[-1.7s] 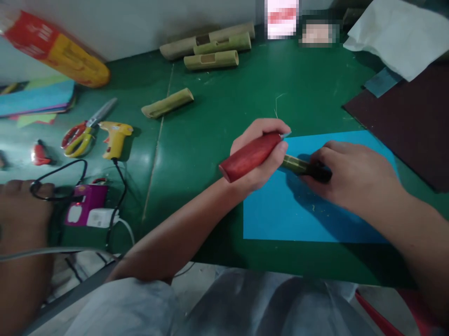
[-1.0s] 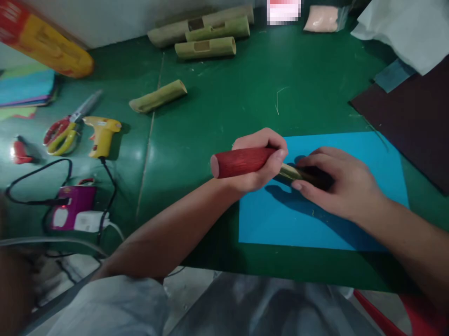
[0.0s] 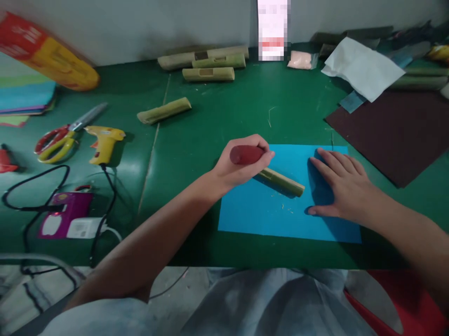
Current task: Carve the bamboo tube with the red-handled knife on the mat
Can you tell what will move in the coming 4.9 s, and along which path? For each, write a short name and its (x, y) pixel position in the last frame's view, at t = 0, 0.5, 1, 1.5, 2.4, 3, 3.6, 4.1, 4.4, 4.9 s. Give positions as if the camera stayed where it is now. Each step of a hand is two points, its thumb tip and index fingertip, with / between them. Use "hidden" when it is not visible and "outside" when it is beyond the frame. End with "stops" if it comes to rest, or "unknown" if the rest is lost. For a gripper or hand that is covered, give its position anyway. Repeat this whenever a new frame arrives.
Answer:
red-handled carving knife: (249, 155) (238, 161) (241, 161) (232, 155) (222, 159) (225, 156) (220, 156) (231, 159) (231, 157) (226, 150)
thin green bamboo tube: (275, 179) (262, 180) (263, 182) (263, 169) (262, 162) stops
blue paper mat: (290, 189) (276, 194) (274, 195) (279, 181) (282, 177) stops
left hand: (273, 154)/(266, 159) (260, 156)/(258, 159) (261, 155)/(260, 157) (254, 143)/(251, 146) (252, 146)/(253, 152) (254, 150)/(252, 160) (254, 149)/(248, 161) (258, 151)/(251, 163) (257, 151)/(249, 161) (253, 151)/(244, 162)
right hand: (303, 208)/(307, 157) (318, 165)/(315, 145) (310, 212)/(302, 182) (299, 194)/(299, 157) (268, 167)/(268, 163) (265, 171)/(267, 164) (266, 171)/(267, 168) (263, 169)/(267, 169) (260, 168)/(264, 167) (258, 168)/(262, 169)

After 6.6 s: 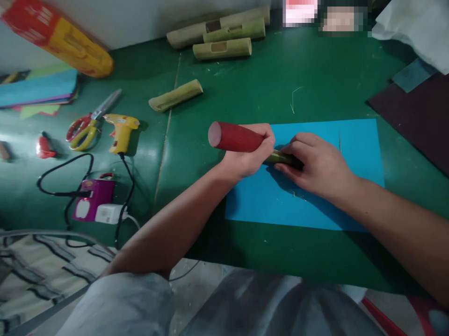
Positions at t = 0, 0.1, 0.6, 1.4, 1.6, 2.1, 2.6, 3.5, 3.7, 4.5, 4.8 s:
red-handled carving knife: (241, 139) (241, 140) (234, 135) (232, 137) (237, 138) (240, 140) (208, 121) (209, 125) (206, 130) (219, 139) (220, 138)
left hand: (275, 140)/(264, 153) (276, 141)/(263, 154) (270, 138)/(261, 153) (272, 138)/(258, 155) (275, 137)/(262, 152) (275, 140)/(263, 154) (249, 109)/(254, 133) (175, 106)/(265, 115) (162, 100)/(270, 116) (210, 100)/(275, 128) (209, 98)/(284, 131)
right hand: (276, 163)/(282, 163) (276, 163)/(282, 163) (276, 163)/(282, 163) (276, 163)/(281, 163) (277, 164)/(282, 163) (276, 163)/(281, 162) (277, 164)/(281, 161) (278, 164)/(281, 158) (280, 166)/(282, 159) (272, 178)/(262, 155) (272, 179)/(262, 156)

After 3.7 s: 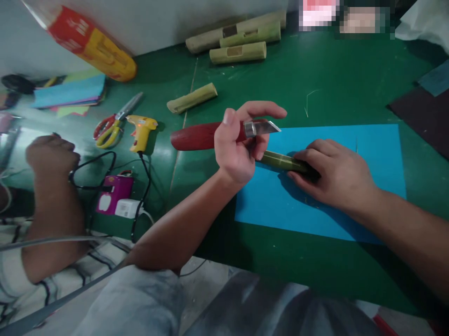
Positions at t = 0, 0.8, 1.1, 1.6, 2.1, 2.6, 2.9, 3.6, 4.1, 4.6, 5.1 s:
red-handled carving knife: (223, 134) (235, 142) (236, 142) (237, 146) (236, 146) (237, 145) (237, 147) (228, 141) (235, 132) (217, 122) (217, 129)
left hand: (186, 106)/(285, 121) (229, 105)/(290, 133) (229, 104)/(299, 136) (252, 115)/(309, 142) (235, 115)/(305, 140) (272, 114)/(309, 140) (293, 96)/(316, 109) (302, 120)/(303, 125) (270, 114)/(283, 129) (187, 78)/(264, 110) (194, 84)/(269, 112)
right hand: (291, 170)/(293, 163) (284, 183)/(275, 159) (284, 184)/(274, 160) (287, 184)/(272, 167) (286, 182)/(272, 165) (286, 182)/(273, 163) (286, 181)/(273, 163) (292, 176)/(287, 164) (292, 171)/(295, 160) stops

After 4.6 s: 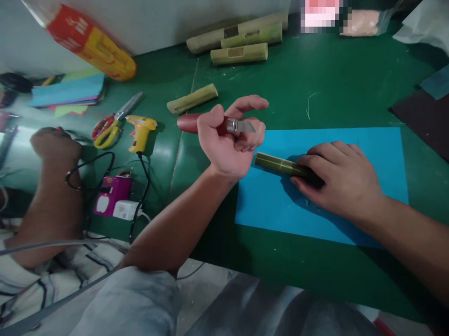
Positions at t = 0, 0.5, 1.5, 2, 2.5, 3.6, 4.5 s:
red-handled carving knife: (217, 124) (218, 131) (225, 145) (277, 212) (379, 155) (352, 151) (349, 160)
thin green bamboo tube: (292, 169) (292, 169) (294, 173) (299, 177) (297, 171) (301, 173) (302, 175)
left hand: (187, 79)/(265, 112) (195, 86)/(270, 114) (265, 110)/(295, 127) (337, 209)/(332, 146) (278, 166)/(279, 153) (282, 178)/(282, 171) (288, 179)/(285, 170)
right hand: (294, 173)/(297, 165) (293, 174)/(296, 165) (291, 179)/(289, 155) (295, 191)/(278, 174) (316, 142)/(316, 141) (298, 160)/(307, 156) (294, 175)/(299, 169)

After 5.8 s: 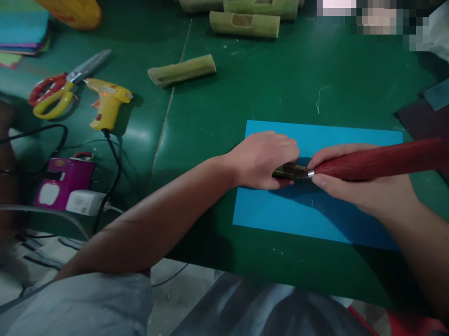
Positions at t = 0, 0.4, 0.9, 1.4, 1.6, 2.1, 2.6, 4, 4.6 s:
red-handled carving knife: (368, 164) (373, 164) (373, 164) (370, 163) (372, 160) (388, 157) (379, 156) (390, 162) (382, 161)
thin green bamboo tube: (300, 174) (301, 173) (302, 173) (302, 172) (303, 172) (307, 172) (306, 173) (308, 180) (305, 181)
right hand: (302, 174)/(309, 167) (306, 170)/(308, 167) (305, 169)/(307, 163) (305, 169)/(309, 165) (306, 163)/(311, 160) (321, 149)/(336, 156) (305, 154)/(317, 157) (318, 160)/(324, 161) (311, 161)/(315, 162)

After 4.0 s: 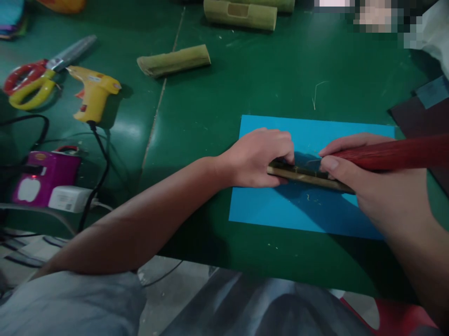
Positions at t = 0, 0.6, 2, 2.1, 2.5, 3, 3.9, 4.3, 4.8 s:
red-handled carving knife: (382, 156) (375, 155) (387, 157) (388, 160) (391, 157) (379, 156) (372, 156) (373, 155) (369, 155)
right hand: (313, 154)/(318, 155) (305, 156)/(310, 157) (317, 161)/(330, 167) (319, 160)/(332, 167) (321, 159)/(329, 166) (309, 159)/(315, 162) (304, 157)/(309, 158) (302, 157)/(308, 159) (307, 157)/(314, 162)

